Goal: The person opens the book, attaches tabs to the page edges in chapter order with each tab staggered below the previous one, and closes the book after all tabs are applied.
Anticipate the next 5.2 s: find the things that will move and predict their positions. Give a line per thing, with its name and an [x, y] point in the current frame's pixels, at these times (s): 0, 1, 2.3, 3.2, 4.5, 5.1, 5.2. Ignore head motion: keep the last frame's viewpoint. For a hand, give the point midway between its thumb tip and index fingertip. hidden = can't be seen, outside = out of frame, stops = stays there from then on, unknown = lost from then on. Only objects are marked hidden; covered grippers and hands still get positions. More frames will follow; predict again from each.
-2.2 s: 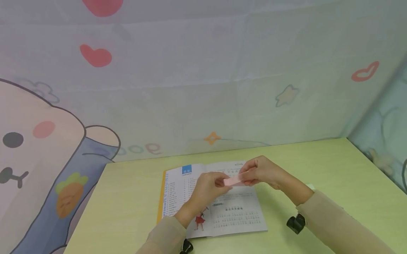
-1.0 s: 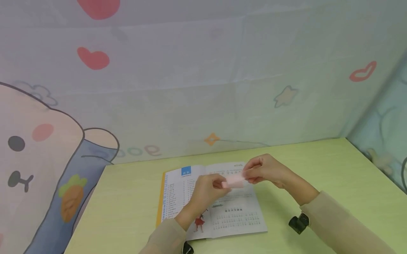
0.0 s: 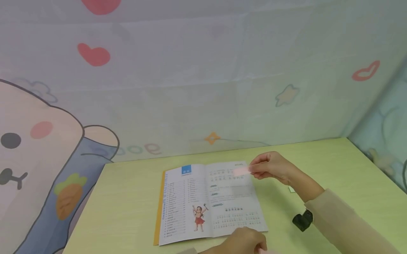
single pink sticky tab: [242, 171] [247, 167] [252, 172] stops
left hand: [259, 245] [250, 214] [235, 178] [244, 176] stops
right hand: [245, 167] [248, 162] [252, 166] [252, 167] [252, 169] [256, 168] [256, 168]

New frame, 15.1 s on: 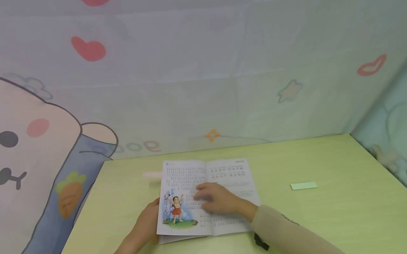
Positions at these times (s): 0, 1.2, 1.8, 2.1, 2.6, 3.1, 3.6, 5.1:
left hand: [170, 206] [197, 184] [200, 180] [207, 174] [206, 173] [208, 178] [208, 175] [205, 183]
right hand: [197, 198] [197, 200] [200, 195] [201, 195] [202, 200] [204, 223] [209, 231] [225, 224]

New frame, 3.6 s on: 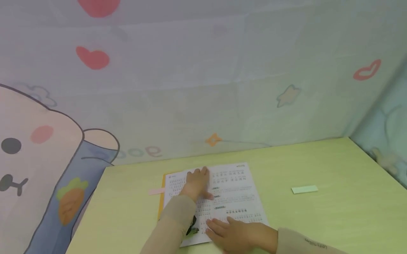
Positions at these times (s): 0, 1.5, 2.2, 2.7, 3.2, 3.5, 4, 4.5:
left hand: [209, 180] [206, 187] [203, 196] unknown
right hand: [211, 236] [226, 228] [245, 206] [265, 188] [292, 185] [297, 186] stops

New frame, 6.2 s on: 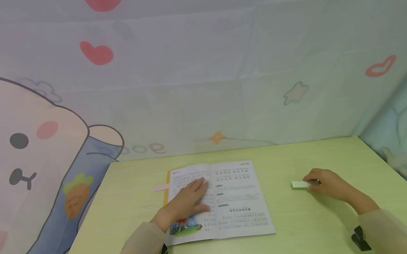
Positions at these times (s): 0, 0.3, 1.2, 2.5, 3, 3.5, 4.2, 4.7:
green sticky tab pad: [304, 184] [301, 182] [286, 178] [264, 180] [255, 181] [252, 183] stops
left hand: [207, 191] [212, 186] [222, 183] [237, 182] [244, 181] stops
right hand: [298, 182] [295, 180] [281, 177] [261, 179] [253, 180] [250, 182] stops

